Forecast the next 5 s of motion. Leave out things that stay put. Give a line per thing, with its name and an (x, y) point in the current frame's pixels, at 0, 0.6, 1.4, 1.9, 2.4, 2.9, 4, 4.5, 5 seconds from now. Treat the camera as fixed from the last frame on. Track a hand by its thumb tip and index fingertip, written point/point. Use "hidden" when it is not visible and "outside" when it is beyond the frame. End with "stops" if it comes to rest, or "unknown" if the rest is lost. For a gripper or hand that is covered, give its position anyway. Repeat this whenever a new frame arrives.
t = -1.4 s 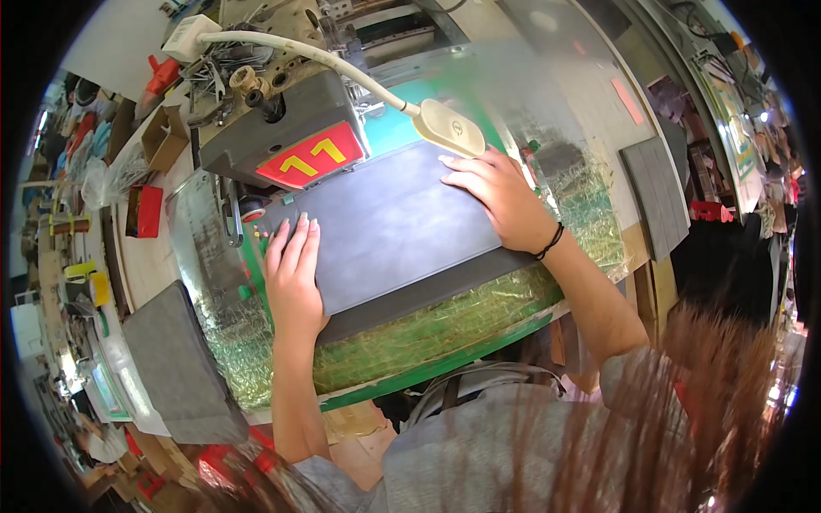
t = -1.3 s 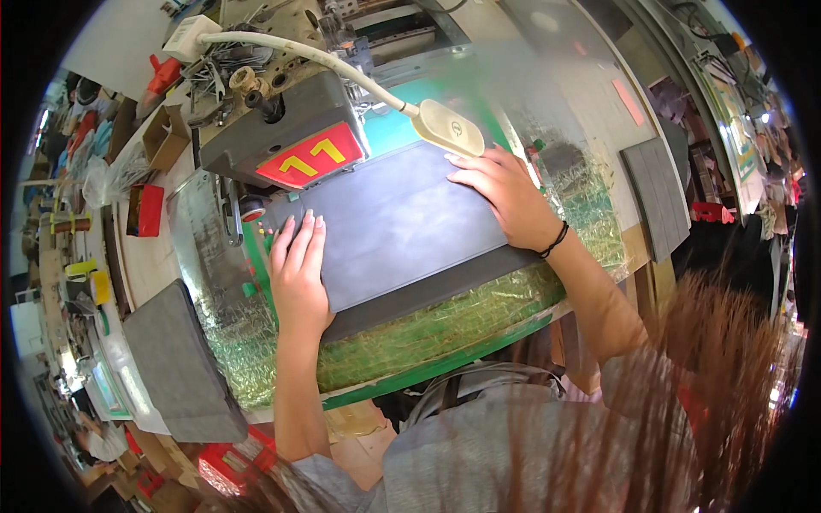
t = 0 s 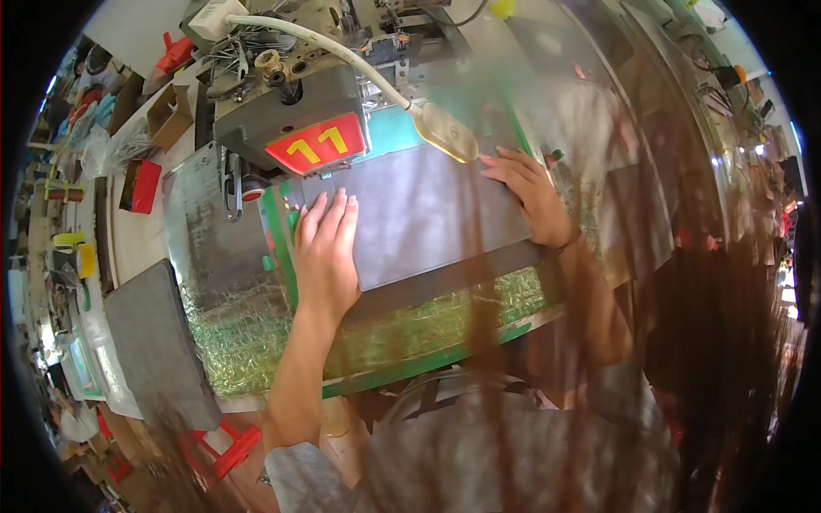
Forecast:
gray panel with sewn pocket: (430, 221) (424, 218) (429, 226) (445, 226) (560, 342) (564, 343) hidden (590, 342) (590, 342)
large gray leather panel: (159, 346) (159, 346) (159, 346) (159, 346) hidden hidden (153, 367) (123, 390) (347, 382)
left hand: (341, 239)/(351, 199) (343, 279)/(329, 245) (415, 356)/(427, 321) (379, 354)/(399, 342) (498, 409)/(503, 402) (484, 401)/(489, 394) (194, 410)/(184, 397) (152, 434)/(151, 421) (408, 413)/(417, 403)
right hand: (514, 195)/(487, 173) (552, 200)/(539, 195) (539, 311)/(519, 312) (563, 321)/(529, 322) (588, 384)/(595, 369) (574, 380)/(579, 381) (599, 297)/(604, 282) (540, 305)/(538, 292) (443, 408)/(417, 361)

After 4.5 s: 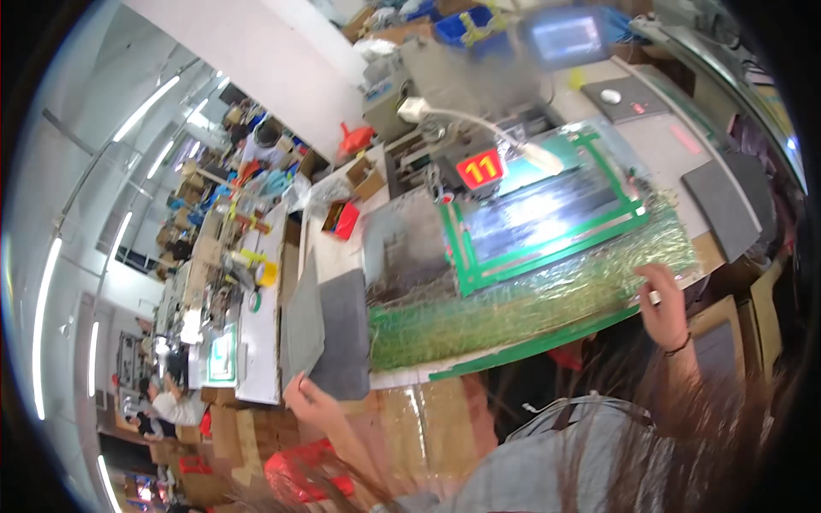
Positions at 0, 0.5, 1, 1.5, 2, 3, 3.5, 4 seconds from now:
large gray leather panel: (303, 323) (502, 317) (565, 236) (551, 224) (553, 222) (551, 234) (554, 236) (543, 213)
small gray leather pocket piece: (721, 205) (721, 205) (721, 205) (721, 205) (721, 205) (722, 203) (725, 184) (554, 230)
left hand: (299, 380)/(301, 375) (542, 368)/(549, 351) (502, 275)/(482, 255) (498, 259)/(479, 245) (491, 256)/(473, 243) (489, 251)/(471, 240) (496, 256)/(481, 242) (504, 258)/(510, 235)
right hand: (647, 287)/(641, 270) (571, 373)/(553, 338) (641, 265)/(640, 235) (630, 231)/(632, 206) (620, 229)/(622, 201) (717, 242)/(720, 226) (736, 226)/(730, 204) (617, 240)/(594, 225)

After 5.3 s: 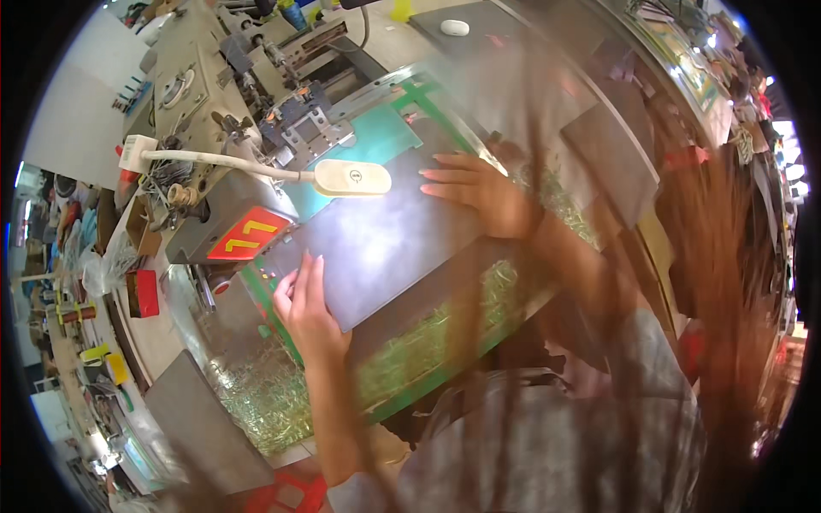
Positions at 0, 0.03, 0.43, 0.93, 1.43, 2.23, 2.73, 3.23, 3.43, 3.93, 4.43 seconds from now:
large gray leather panel: (410, 292) (412, 295) (422, 297) (414, 302) (399, 316) (360, 344) (350, 353) (338, 360) (350, 352) (365, 339) (386, 325)
small gray leather pocket piece: (385, 241) (387, 241) (387, 249) (376, 255) (357, 269) (315, 295) (300, 304) (291, 311) (302, 305) (320, 291) (343, 276)
left hand: (337, 294)/(318, 259) (337, 293)/(318, 259) (321, 298)/(319, 256) (337, 294)/(315, 259) (297, 318)/(294, 278) (269, 335)/(265, 303) (261, 345)/(247, 316) (262, 348)/(245, 316) (269, 342)/(251, 311) (284, 329)/(266, 296) (286, 317)/(287, 280)
right hand: (471, 199)/(428, 187) (471, 199)/(428, 187) (466, 195)/(430, 182) (465, 201)/(426, 187) (436, 223)/(400, 206) (391, 253)/(362, 234) (363, 271)/(336, 252) (363, 268)/(335, 253) (372, 261)/(344, 246) (396, 240)/(367, 227) (422, 219)/(391, 209)

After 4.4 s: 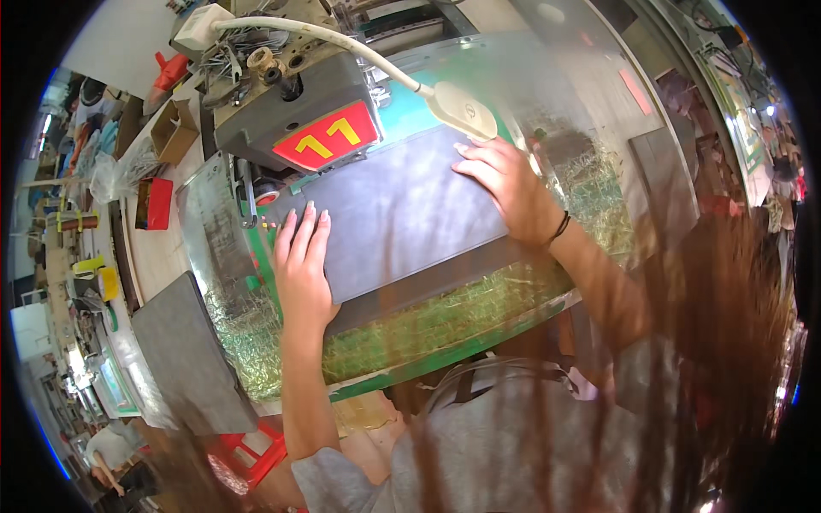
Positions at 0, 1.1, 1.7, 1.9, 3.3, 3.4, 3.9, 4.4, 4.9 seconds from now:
large gray leather panel: (423, 283) (487, 256) (467, 264) (474, 260) (590, 316) (594, 319) hidden hidden hidden
small gray leather pocket piece: (404, 218) (463, 193) (443, 198) (451, 193) (609, 304) (610, 306) hidden hidden hidden
large gray leather panel: (189, 357) (189, 357) (189, 357) (189, 357) (189, 357) (189, 357) (189, 357) (188, 361) (232, 410)
left hand: (314, 254)/(324, 214) (382, 227)/(386, 182) (364, 236)/(363, 193) (364, 236)/(364, 196) (502, 395)/(515, 379) (504, 390)/(513, 375) (267, 379)/(250, 367) (240, 410)/(224, 400) (346, 440)/(333, 433)
right hand: (486, 183)/(457, 165) (546, 163)/(519, 143) (525, 168)/(498, 151) (527, 163)/(510, 146) (607, 353)/(609, 348) (598, 358)/(599, 356) (595, 314)/(595, 307) (558, 316)/(550, 307) (475, 376)/(438, 340)

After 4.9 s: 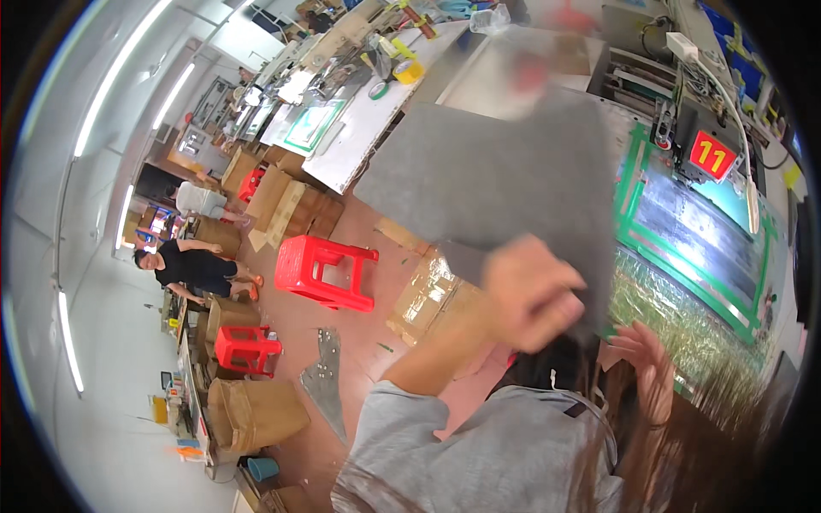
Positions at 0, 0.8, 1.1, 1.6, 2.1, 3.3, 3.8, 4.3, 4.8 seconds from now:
large gray leather panel: (513, 199) (689, 299) (691, 274) (687, 265) (687, 261) (672, 261) (683, 267) stops
small gray leather pocket piece: (775, 403) (775, 403) (775, 403) (775, 403) (775, 403) (753, 309) (699, 251) (696, 265) (694, 256)
left hand: (564, 299)/(570, 283) (639, 259)/(642, 226) (642, 229)/(639, 205) (640, 219)/(636, 197) (632, 216)/(629, 192) (650, 232)/(665, 218) (640, 231)/(664, 219) (651, 246)/(669, 219) (639, 233)/(662, 218)
right hand: (637, 366)/(635, 326) (716, 382)/(738, 362) (733, 345)/(748, 326) (736, 329)/(754, 310) (731, 321)/(744, 300) (747, 374)/(753, 354) (719, 324)/(723, 289) (723, 339)/(724, 308) (718, 333)/(728, 297)

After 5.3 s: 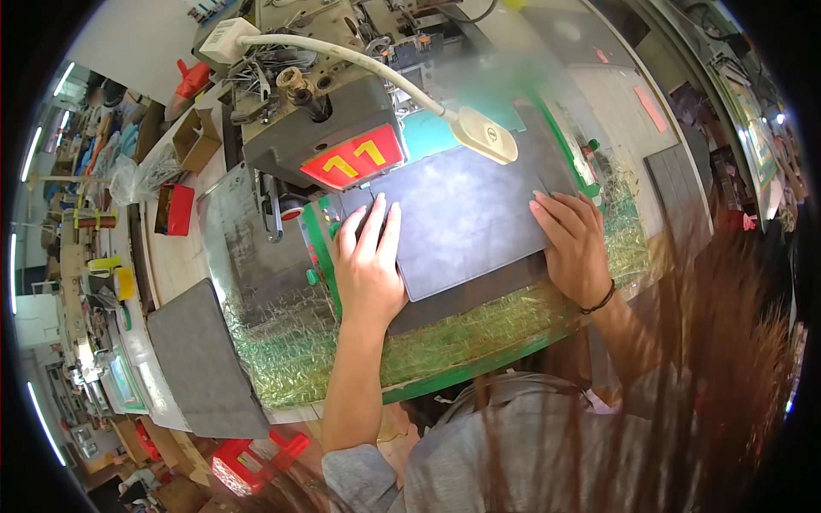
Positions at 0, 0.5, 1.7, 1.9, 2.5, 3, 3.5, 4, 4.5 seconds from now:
large gray leather panel: (468, 289) (469, 288) (471, 265) (473, 265) (442, 281) (426, 289) (403, 297) (415, 305) (413, 304)
small gray leather pocket piece: (464, 224) (463, 222) (451, 204) (453, 203) (419, 218) (403, 226) (388, 233) (389, 246) (394, 237)
left hand: (391, 247)/(395, 206) (383, 250)/(392, 205) (394, 245)/(369, 204) (392, 246)/(365, 204) (371, 264)/(337, 219) (318, 258)/(332, 223) (315, 262)/(320, 229) (316, 270)/(321, 240) (321, 270)/(333, 240)
right hand: (557, 238)/(536, 205) (559, 240)/(535, 206) (516, 201)/(499, 171) (510, 203)/(495, 172) (485, 213)/(467, 185) (478, 215)/(453, 188) (459, 220)/(440, 196) (457, 229)/(439, 207) (502, 284)/(490, 285)

